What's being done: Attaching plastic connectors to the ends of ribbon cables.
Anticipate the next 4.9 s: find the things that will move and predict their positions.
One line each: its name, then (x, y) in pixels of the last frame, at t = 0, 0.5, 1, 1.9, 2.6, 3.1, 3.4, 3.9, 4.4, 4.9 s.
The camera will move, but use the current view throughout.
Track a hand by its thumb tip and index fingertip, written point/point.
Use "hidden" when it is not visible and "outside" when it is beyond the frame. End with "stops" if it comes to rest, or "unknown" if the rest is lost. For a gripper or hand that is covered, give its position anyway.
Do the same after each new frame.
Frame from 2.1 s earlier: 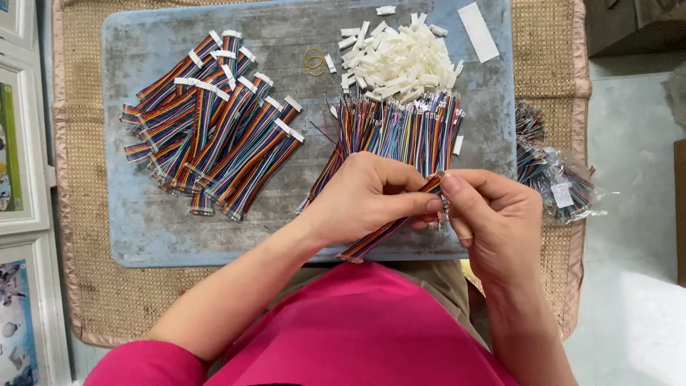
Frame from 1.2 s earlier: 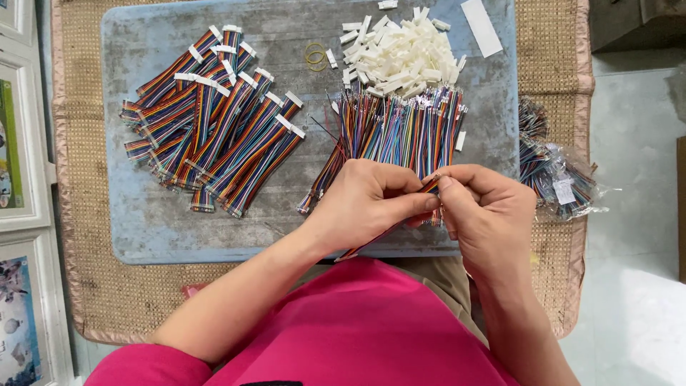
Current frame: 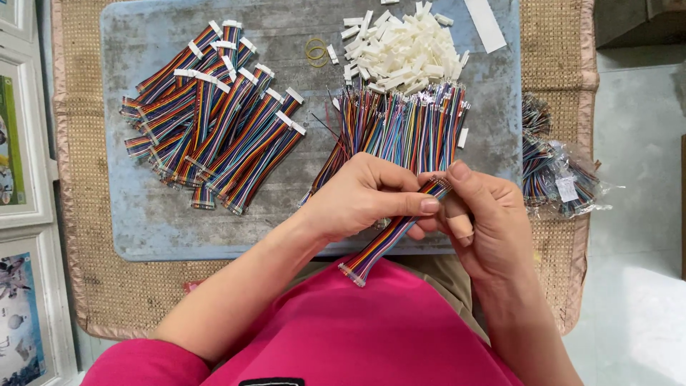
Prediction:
rainbow ribbon cable: (394, 231) (389, 228) (387, 222) (386, 220) (370, 223) (366, 225) (359, 227) (356, 227) (357, 226) (352, 223)
white plastic connector: hidden hidden hidden hidden (421, 203) (422, 214) stops
left hand: (430, 209)/(428, 210) (429, 207)/(427, 208) (429, 190)/(431, 197) (434, 201)/(439, 204) (413, 224)/(415, 233) (409, 230)/(418, 226) (403, 227)/(410, 222) (399, 230)/(406, 227) (401, 230)/(406, 227) (399, 224)/(403, 223)
right hand: (454, 166)/(424, 174) (456, 168)/(414, 178) (458, 168)/(423, 177) (454, 183)/(438, 190) (429, 216)/(417, 191) (424, 230)/(418, 210) (430, 223)/(418, 209) (430, 225)/(419, 209) (432, 225)/(420, 209) (426, 218)/(420, 204)

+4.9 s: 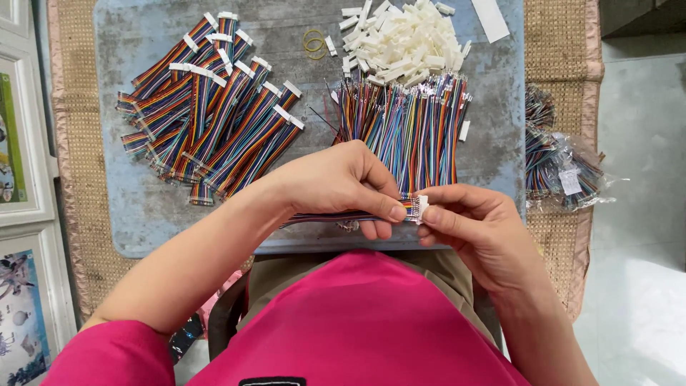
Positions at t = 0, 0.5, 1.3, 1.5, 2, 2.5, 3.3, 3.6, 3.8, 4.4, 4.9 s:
rainbow ribbon cable: (352, 218) (353, 217) (353, 211) (351, 210) (349, 207) (348, 201) (220, 140) (218, 140) (216, 140) stops
white plastic connector: (422, 209) (425, 208) (420, 206) (414, 210) (413, 206) (412, 195) (255, 104) (253, 103) (252, 103) stops
handful of white plastic connectors: hidden hidden hidden hidden hidden hidden hidden hidden (414, 27) (451, 56) (441, 113)
left hand: (400, 219)/(403, 217) (403, 216)/(408, 217) (403, 215)/(407, 218) (403, 217)/(407, 221) (401, 207)/(401, 223) (397, 196)/(389, 209) (258, 121)/(254, 100) (270, 118)/(269, 101) (273, 117)/(272, 100) (331, 207)/(338, 192) (298, 96)/(301, 72)
right hand: (428, 212)/(421, 198) (433, 211)/(426, 196) (423, 210)/(421, 201) (415, 215)/(415, 206) (414, 209)/(413, 198) (414, 197)/(414, 188) outside (385, 6)/(403, 24) outside outside/(455, 3) (445, 76)/(431, 58)

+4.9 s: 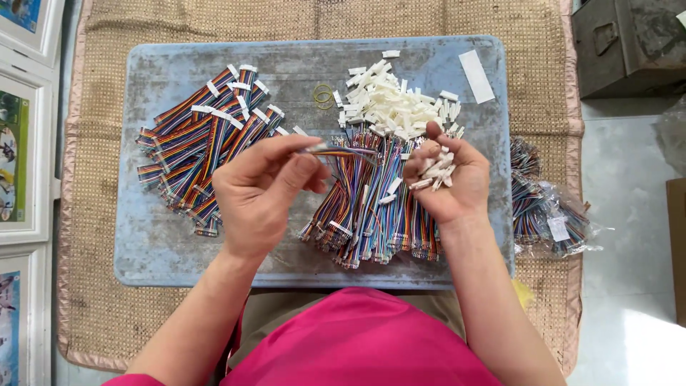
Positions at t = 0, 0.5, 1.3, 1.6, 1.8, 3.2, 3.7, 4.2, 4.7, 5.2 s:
handful of white plastic connectors: (437, 170) (407, 256) (438, 247) (452, 243) (439, 240) (437, 250) (428, 243) (425, 241) (439, 234) (446, 235)
rainbow ribbon cable: (343, 152) (392, 151) (371, 227) (375, 238) (373, 238) (373, 226) (368, 227) (359, 239) (349, 241) (337, 249)
white plastic connector: hidden hidden hidden hidden hidden hidden hidden (406, 201) (390, 219) (403, 235)
left hand: (316, 160)/(320, 140) (371, 210)/(366, 182) (407, 189)/(409, 193) (416, 218)/(414, 222) (413, 216)/(410, 224) (407, 209)/(410, 214) (398, 207)/(402, 208) (392, 230)/(396, 229) (390, 240)/(394, 241) (385, 250)/(388, 249)
right hand: (441, 140)/(429, 124) (378, 220)/(366, 218) (427, 191)/(422, 227) (428, 191)/(404, 190) (414, 191)/(401, 189) (427, 190)/(424, 225) (427, 185)/(402, 194) (415, 205)/(403, 198) (401, 228)/(394, 222) (407, 241)/(398, 227)

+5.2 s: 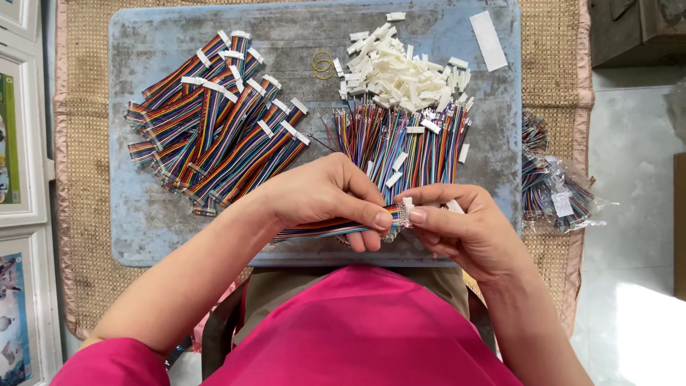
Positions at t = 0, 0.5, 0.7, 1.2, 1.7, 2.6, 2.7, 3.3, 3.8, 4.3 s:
handful of white plastic connectors: (452, 210) (456, 217) (456, 216) (453, 212) (457, 209) (439, 211) (444, 209) (443, 201) (440, 200) (432, 208)
rainbow ribbon cable: (338, 226) (338, 229) (338, 228) (338, 224) (340, 216) (336, 210) (339, 203) (337, 192) (338, 187) (272, 130)
white plastic connector: (407, 210) (411, 218) (410, 216) (407, 214) (408, 209) (400, 206) (404, 203) (404, 193) (400, 194) (320, 109)
left hand: (388, 226)/(392, 225) (390, 232)/(393, 232) (388, 232)/(391, 232) (386, 227)/(388, 227) (386, 220)/(390, 219) (387, 206)/(382, 224) (393, 204)/(388, 225) (381, 195)/(379, 194) (387, 201)/(380, 202) (377, 192)/(379, 182)
right hand: (412, 216)/(402, 202) (419, 224)/(404, 205) (417, 224)/(402, 204) (414, 218)/(401, 199) (415, 215)/(408, 200) (399, 209)/(402, 198) (406, 206)/(408, 196) (404, 197)/(402, 192) (403, 198)/(398, 192) (423, 175)/(404, 170)

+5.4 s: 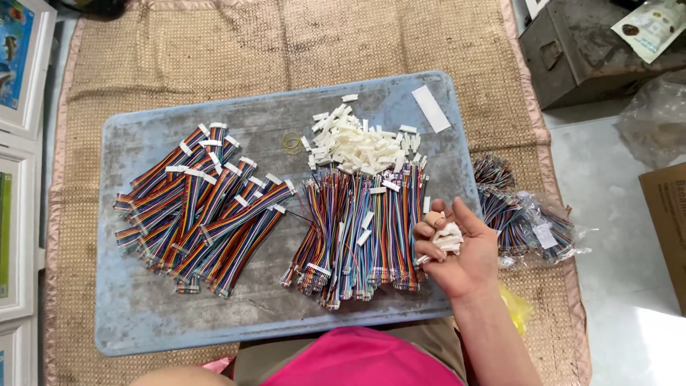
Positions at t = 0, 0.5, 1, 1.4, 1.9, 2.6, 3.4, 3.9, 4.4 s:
handful of white plastic connectors: (447, 239) (443, 240) (442, 237) (422, 211) (428, 197) (458, 220) (411, 279) (407, 282) (411, 289)
rainbow ribbon cable: hidden hidden hidden hidden hidden hidden (408, 192) (369, 233) (351, 241)
right hand: (456, 202)/(435, 202) (448, 213)/(431, 205) (444, 207)/(427, 203) (440, 202)/(413, 191) (434, 164)/(416, 174) (468, 180)/(451, 184) (374, 257)/(363, 246) (373, 282)/(370, 286) (372, 285)/(370, 290)

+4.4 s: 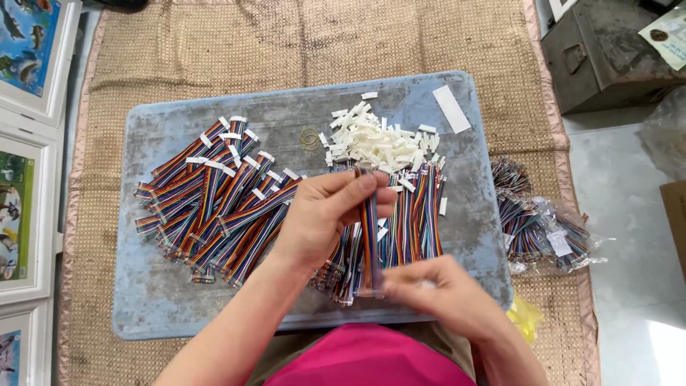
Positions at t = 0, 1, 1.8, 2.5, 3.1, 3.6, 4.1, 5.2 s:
handful of white plastic connectors: (427, 284) (461, 230) (442, 245) (424, 258) (426, 258) (428, 258) (423, 277) hidden
rainbow ribbon cable: (370, 233) (382, 260) (369, 249) (367, 249) (368, 251) (366, 242) (354, 254) (341, 267)
white plastic connector: hidden hidden hidden hidden hidden (415, 233) hidden (405, 258)
left hand: (373, 185)/(386, 183) (420, 235)/(422, 243) (403, 231)/(407, 236) (401, 236)/(406, 240) (400, 238)/(403, 244) (392, 233)/(396, 234) (389, 249)/(394, 250) (385, 271)/(384, 275)
right hand: (388, 278)/(385, 284) (422, 215)/(417, 214) (414, 208)/(407, 229) (408, 206)/(392, 229) (408, 212)/(395, 234) (424, 238)/(405, 220) (402, 240)/(394, 235) (415, 261)/(399, 248)

